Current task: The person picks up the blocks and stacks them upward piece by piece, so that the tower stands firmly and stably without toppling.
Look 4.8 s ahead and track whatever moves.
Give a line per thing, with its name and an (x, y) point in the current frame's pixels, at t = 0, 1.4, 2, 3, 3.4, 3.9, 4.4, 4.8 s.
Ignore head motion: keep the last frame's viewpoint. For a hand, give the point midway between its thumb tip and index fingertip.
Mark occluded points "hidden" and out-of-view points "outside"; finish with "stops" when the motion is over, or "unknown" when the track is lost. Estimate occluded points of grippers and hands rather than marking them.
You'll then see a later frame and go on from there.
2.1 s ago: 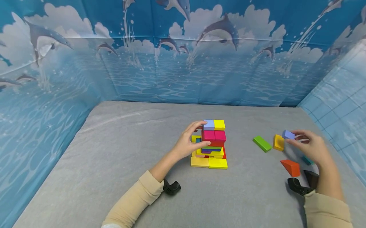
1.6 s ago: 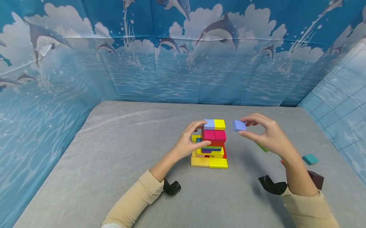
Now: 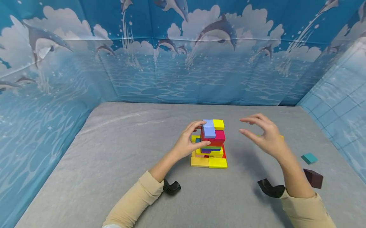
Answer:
teal square block: (309, 158) (304, 150) (233, 133) (221, 132) stops
right hand: (247, 127) (308, 150) (242, 135) (227, 129) (226, 130) (248, 125) (270, 143) (270, 145)

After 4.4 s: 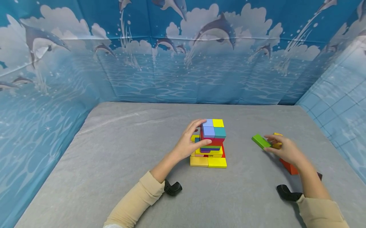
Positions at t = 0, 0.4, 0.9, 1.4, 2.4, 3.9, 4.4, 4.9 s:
green rectangular block: (261, 142) (261, 142) (246, 125) (220, 122) (215, 122) stops
golden yellow rectangular block: (278, 141) (278, 141) (278, 141) (278, 141) hidden (269, 138) (245, 124) (219, 131)
right hand: (269, 142) (269, 144) (255, 127) (231, 123) (244, 115) (278, 138) (255, 126) (231, 132)

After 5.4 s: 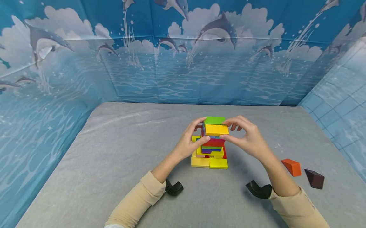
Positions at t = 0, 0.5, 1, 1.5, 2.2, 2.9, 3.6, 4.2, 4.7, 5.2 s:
orange triangular block: (293, 167) (293, 167) (293, 167) (292, 167) (292, 167) (279, 151) (221, 117) (214, 118) stops
right hand: (229, 131) (227, 126) (227, 127) (249, 128) (294, 162) (286, 150) (231, 116) (222, 117) (230, 114) (293, 137)

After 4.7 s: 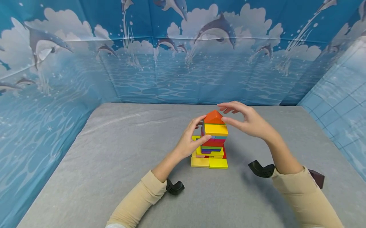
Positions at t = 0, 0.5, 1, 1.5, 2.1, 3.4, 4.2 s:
dark brown triangular block: (318, 179) (318, 179) (318, 179) (315, 178) (300, 169) (217, 128) (216, 127)
right hand: (229, 114) (293, 137) (316, 170) (318, 176) (304, 167) (227, 129) (225, 128)

